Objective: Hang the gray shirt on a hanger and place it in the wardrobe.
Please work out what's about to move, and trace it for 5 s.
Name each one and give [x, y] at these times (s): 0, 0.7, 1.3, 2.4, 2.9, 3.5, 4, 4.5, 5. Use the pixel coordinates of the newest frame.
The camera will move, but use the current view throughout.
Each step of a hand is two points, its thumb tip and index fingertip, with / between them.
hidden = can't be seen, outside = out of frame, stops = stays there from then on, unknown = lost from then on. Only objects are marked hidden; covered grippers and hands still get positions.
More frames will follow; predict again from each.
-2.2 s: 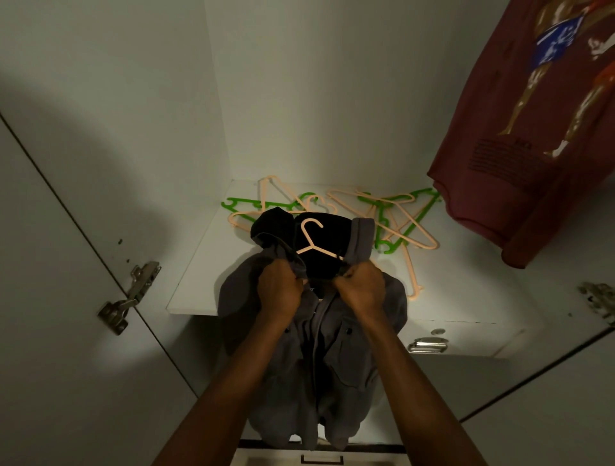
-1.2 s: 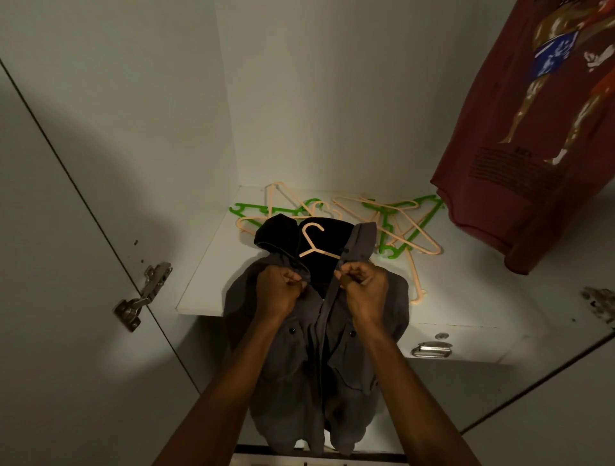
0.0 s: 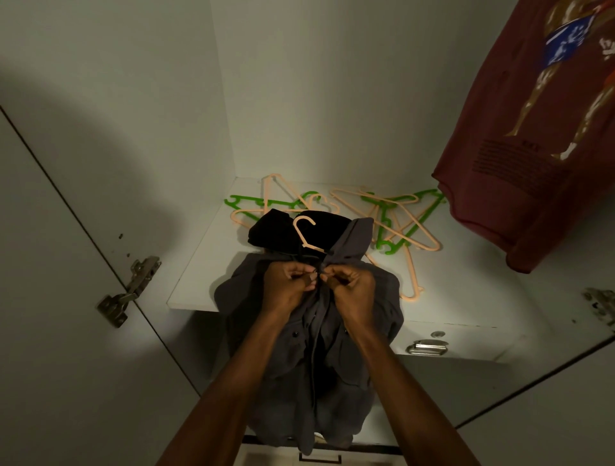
gray hooded button shirt: [312, 334] [311, 335] [310, 334] [311, 338] [312, 338] [313, 338] [317, 342] stops
left hand: [313, 276]/[312, 272] [311, 282]/[311, 277] [308, 286]/[316, 281] [305, 285]/[308, 290] [305, 280]/[300, 282] [322, 275]/[310, 287] [324, 275]/[316, 278] [320, 276]/[319, 281] [315, 284]/[311, 287]
right hand: [327, 277]/[324, 270] [324, 282]/[318, 276] [324, 290]/[315, 285] [324, 290]/[323, 276] [319, 287]/[316, 276] [334, 287]/[330, 272] [343, 281]/[341, 271] [341, 279]/[340, 272] [349, 273]/[348, 266]

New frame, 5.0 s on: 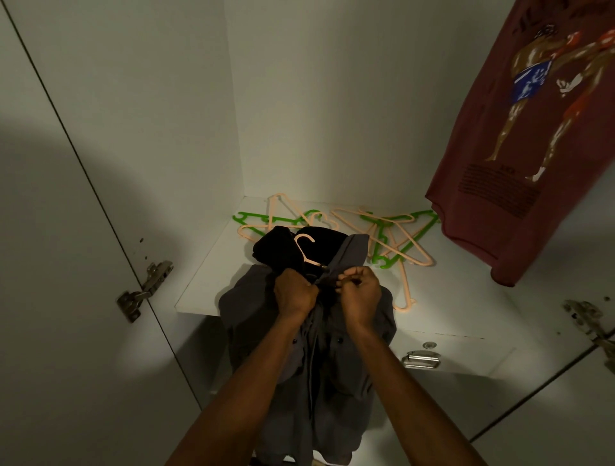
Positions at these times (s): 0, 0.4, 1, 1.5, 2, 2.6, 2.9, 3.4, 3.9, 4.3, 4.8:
gray hooded button shirt: [312, 350] [311, 347] [307, 350] [307, 347] [320, 342] [321, 320] [329, 313] [345, 322] [334, 295] [343, 233] [346, 236]
peach plastic hanger: [307, 259] [306, 261] [307, 245] [317, 221] [329, 193] [334, 170] [343, 151] [337, 170] [355, 126] [373, 34] [400, 61]
left hand: [313, 292]/[308, 295] [271, 277]/[261, 268] [267, 278]/[258, 274] [265, 254]/[255, 263] [263, 228]/[228, 245] [263, 190]/[233, 217] [270, 189]/[262, 214] [289, 227]/[274, 254] [286, 178]/[247, 187] [285, 124]/[244, 120] [299, 97]/[264, 110]
right hand: [344, 283]/[344, 276] [355, 290]/[358, 294] [358, 272]/[368, 271] [379, 257]/[389, 271] [401, 228]/[418, 250] [405, 203]/[433, 227] [430, 185]/[447, 212] [427, 195]/[447, 217] [450, 157]/[455, 177] [490, 85]/[481, 108] [470, 150]/[449, 136]

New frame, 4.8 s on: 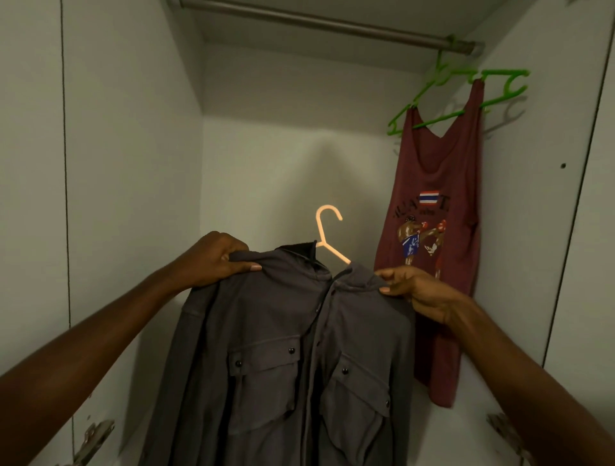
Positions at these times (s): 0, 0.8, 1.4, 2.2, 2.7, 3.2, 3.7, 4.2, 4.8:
gray hooded button shirt: [298, 370] [309, 390] [317, 336] [351, 257] [369, 222] [395, 201] [401, 188] [395, 186] [407, 186]
peach plastic hanger: [324, 243] [315, 236] [350, 199] [357, 99] [367, 87] [388, 82] [380, 78] [376, 68] [378, 71]
left hand: [260, 265]/[233, 272] [241, 278]/[244, 280] [262, 219]/[257, 230] [287, 153]/[276, 163] [307, 137]/[298, 149] [343, 130]/[336, 141] [354, 129]/[343, 140] [355, 120]/[351, 131] [364, 126]/[360, 137]
right hand: [378, 295]/[364, 285] [370, 273]/[374, 265] [396, 245]/[401, 264] [438, 131]/[439, 138] [441, 101]/[443, 107] [455, 79]/[462, 87] [443, 64]/[449, 71] [437, 52]/[446, 60] [442, 56]/[446, 68]

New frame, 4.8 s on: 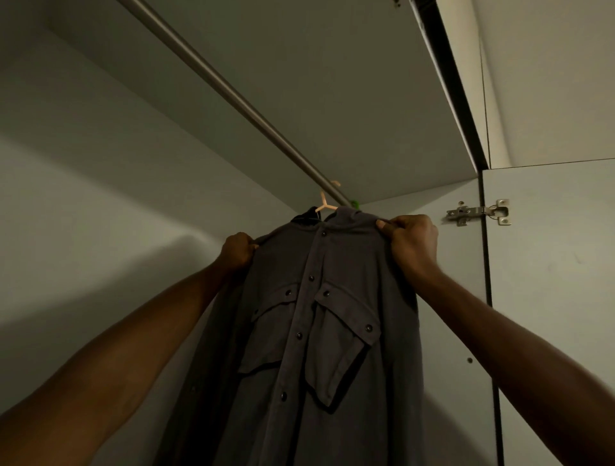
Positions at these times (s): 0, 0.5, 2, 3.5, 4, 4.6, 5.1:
gray hooded button shirt: [307, 344] [301, 346] [323, 378] [328, 430] [333, 434] outside hidden
peach plastic hanger: [325, 205] [326, 207] [337, 224] [339, 225] hidden hidden hidden
left hand: [254, 247]/[247, 259] [243, 240]/[243, 242] [324, 258]/[319, 226] [266, 442]/[254, 438] outside outside unknown
right hand: [382, 221]/[382, 233] [384, 235]/[381, 252] [383, 271]/[388, 249] [385, 465]/[437, 434] outside outside outside

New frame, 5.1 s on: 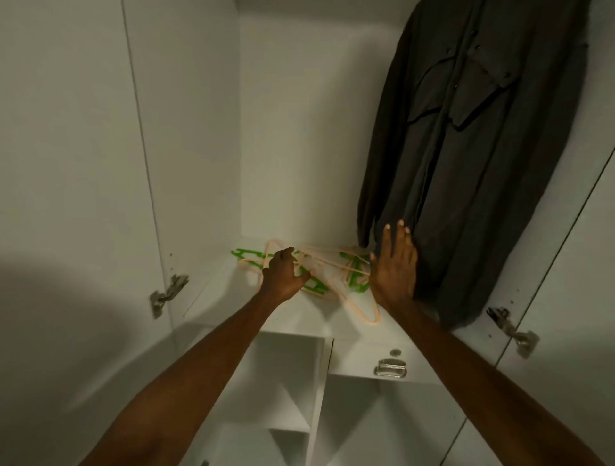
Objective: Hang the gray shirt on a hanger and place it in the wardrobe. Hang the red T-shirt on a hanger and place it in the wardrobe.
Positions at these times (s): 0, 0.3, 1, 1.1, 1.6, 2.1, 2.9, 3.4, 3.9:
left hand: [309, 277]/[287, 253] [232, 346]/[202, 313] outside outside unknown
right hand: [371, 260]/[388, 233] [300, 317]/[313, 286] outside outside unknown

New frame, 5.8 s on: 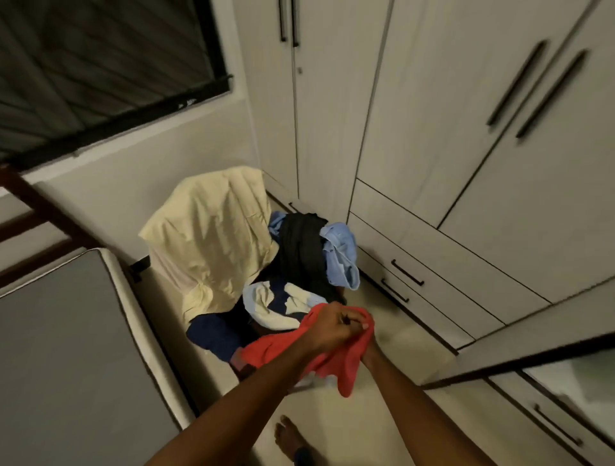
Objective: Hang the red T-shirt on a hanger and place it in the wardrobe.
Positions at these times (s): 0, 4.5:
red T-shirt: [322, 348] outside
left hand: [366, 328]/[370, 334] outside

